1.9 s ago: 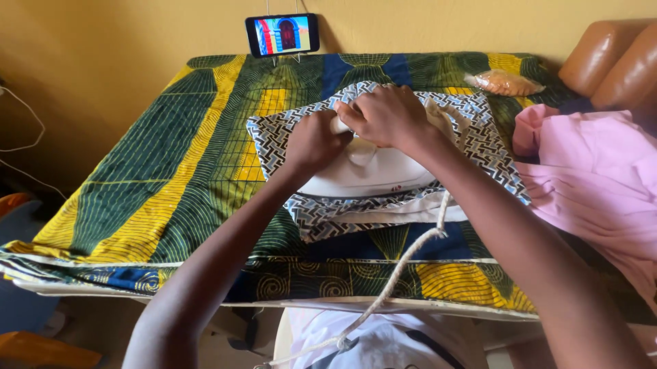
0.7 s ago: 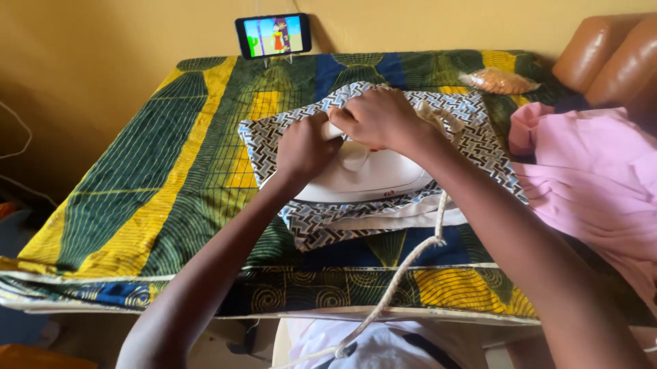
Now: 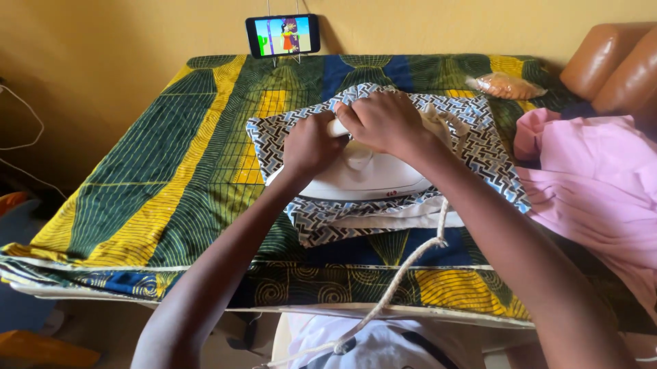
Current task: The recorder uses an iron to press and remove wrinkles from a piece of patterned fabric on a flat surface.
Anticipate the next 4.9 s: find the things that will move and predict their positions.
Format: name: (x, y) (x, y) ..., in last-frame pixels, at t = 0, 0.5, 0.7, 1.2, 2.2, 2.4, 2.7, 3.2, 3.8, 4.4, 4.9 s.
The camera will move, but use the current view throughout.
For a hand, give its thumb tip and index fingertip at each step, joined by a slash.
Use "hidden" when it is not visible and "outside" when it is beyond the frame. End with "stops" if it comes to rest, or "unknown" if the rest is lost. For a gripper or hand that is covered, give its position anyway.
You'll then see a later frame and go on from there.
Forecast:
left hand: (346, 135)/(336, 125) (337, 117)/(333, 108) (341, 135)/(334, 123) (340, 140)/(333, 125) (343, 128)/(335, 115) (343, 121)/(335, 110) (341, 122)/(337, 110) (335, 122)/(331, 111) (333, 122)/(327, 115) (334, 116)/(331, 110) (342, 116)/(335, 109)
right hand: (339, 108)/(368, 130) (331, 98)/(359, 120) (333, 110)/(368, 134) (330, 113)/(362, 134) (332, 104)/(362, 121) (331, 98)/(362, 118) (334, 99)/(366, 124) (327, 101)/(356, 122) (324, 99)/(355, 120) (330, 96)/(358, 113) (334, 98)/(369, 117)

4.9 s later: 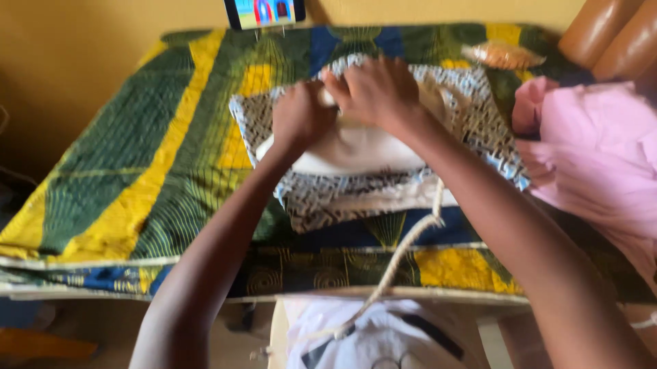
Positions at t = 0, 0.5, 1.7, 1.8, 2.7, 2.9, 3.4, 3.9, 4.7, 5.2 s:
white corded clothes iron: (355, 141) (351, 159) (354, 142) (353, 138) (354, 140) (354, 147) (354, 143) (357, 154) stops
left hand: (337, 98)/(329, 91) (333, 120)/(323, 111) (335, 101)/(329, 93) (335, 97)/(328, 89) (335, 101)/(329, 97) (335, 108)/(329, 100) (332, 106)/(329, 95) (334, 117)/(328, 106) (334, 110)/(328, 100) (334, 116)/(330, 106)
right hand: (327, 78)/(365, 98) (320, 96)/(356, 119) (326, 77)/(359, 100) (325, 73)/(358, 97) (326, 76)/(361, 101) (326, 84)/(364, 109) (327, 79)/(359, 101) (326, 93)/(361, 114) (331, 88)/(368, 109) (328, 90)/(363, 111)

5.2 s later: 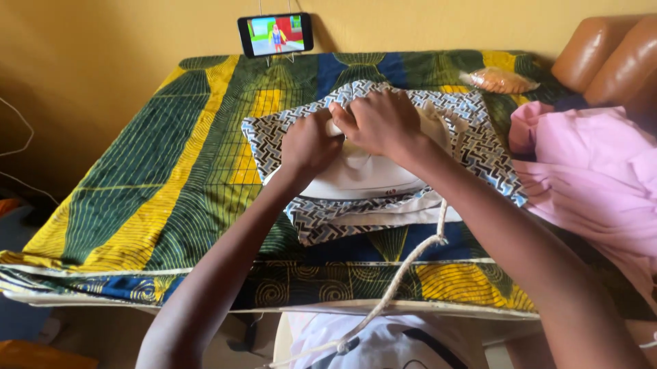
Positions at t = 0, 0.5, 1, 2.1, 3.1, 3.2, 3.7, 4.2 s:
white corded clothes iron: (362, 166) (358, 162) (351, 152) (355, 157) (356, 169) (354, 158) (354, 158) (356, 153)
left hand: (338, 133)/(334, 123) (336, 128)/(330, 118) (326, 115)/(324, 111) (321, 108)/(324, 129) (317, 117)/(315, 120) (319, 106)/(317, 107) (320, 99)/(321, 117) (325, 95)/(324, 100)
right hand: (333, 108)/(365, 128) (328, 106)/(359, 124) (318, 122)/(347, 104) (327, 125)/(343, 111) (329, 139)/(343, 118) (332, 125)/(343, 107) (334, 127)/(347, 109) (332, 124)/(353, 102)

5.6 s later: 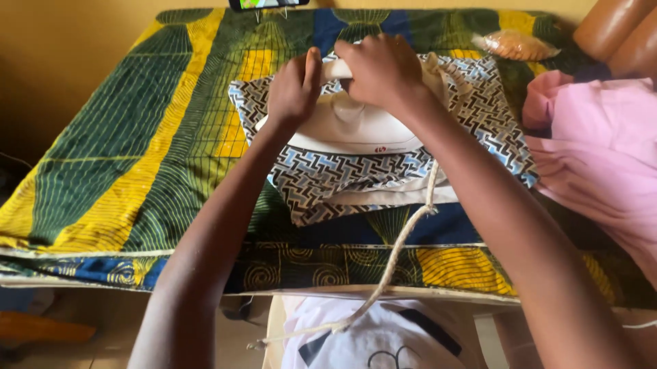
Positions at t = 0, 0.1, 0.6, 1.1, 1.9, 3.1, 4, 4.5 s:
white corded clothes iron: (351, 119) (353, 127) (359, 134) (360, 139) (354, 141) (361, 138) (343, 93) (340, 85)
left hand: (320, 57)/(318, 61) (317, 59)/(316, 79) (321, 64)/(322, 88) (321, 75)/(321, 84) (310, 77)/(313, 100) (320, 96)/(322, 116) (311, 36)/(312, 48) (310, 32)/(308, 34)
right hand: (358, 74)/(347, 60) (358, 82)/(349, 67) (364, 91)/(355, 72) (361, 96)/(355, 79) (364, 97)/(354, 95) (335, 111)/(348, 108) (319, 59)/(326, 33) (315, 51)/(325, 27)

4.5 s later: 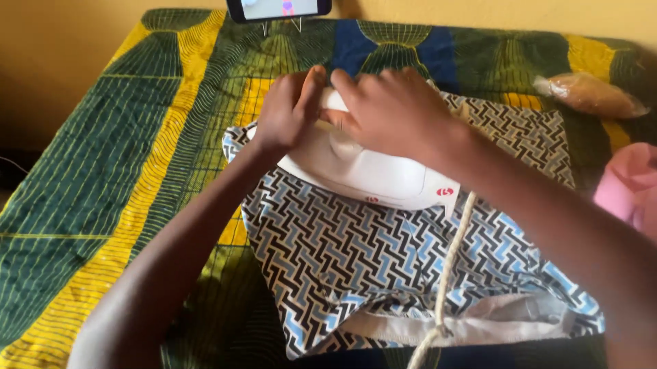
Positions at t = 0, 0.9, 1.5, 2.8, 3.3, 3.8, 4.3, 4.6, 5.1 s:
white corded clothes iron: (357, 159) (377, 190) (368, 191) (377, 243) (383, 253) (387, 231) (382, 207) (386, 230) (389, 228)
left hand: (323, 89)/(321, 84) (328, 136)/(335, 103) (326, 114)/(327, 113) (334, 179)/(336, 153) (347, 206)/(339, 165) (344, 149)/(338, 170) (343, 124)/(334, 129) (344, 171)/(342, 135) (343, 163)/(345, 133)
right hand: (328, 120)/(344, 84) (343, 155)/(352, 110) (341, 156)/(342, 111) (352, 211)/(374, 178) (366, 239)/(380, 176) (409, 196)/(388, 176) (401, 177)/(387, 162) (411, 189)/(389, 171) (412, 186)/(400, 177)

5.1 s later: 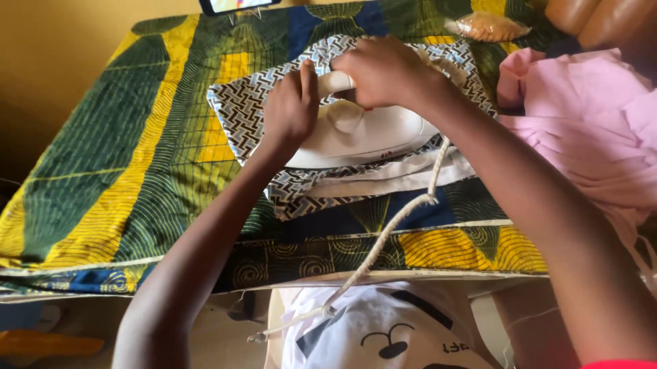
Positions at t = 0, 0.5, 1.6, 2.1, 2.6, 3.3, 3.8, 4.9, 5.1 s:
white corded clothes iron: (353, 129) (348, 114) (340, 115) (339, 124) (346, 135) (348, 133) (350, 137) (361, 107) (370, 125)
left hand: (311, 85)/(308, 57) (306, 50)/(301, 58) (296, 49)/(291, 61) (299, 76)/(293, 53) (319, 81)/(307, 95) (320, 99)/(312, 83) (330, 102)/(316, 96) (341, 69)/(335, 62) (347, 91)/(339, 85)
right hand: (362, 85)/(352, 79) (358, 66)/(345, 60) (348, 62)/(333, 53) (351, 63)/(323, 51) (340, 99)/(332, 88) (351, 87)/(341, 77) (353, 94)/(345, 88) (370, 62)/(361, 56) (377, 81)/(367, 74)

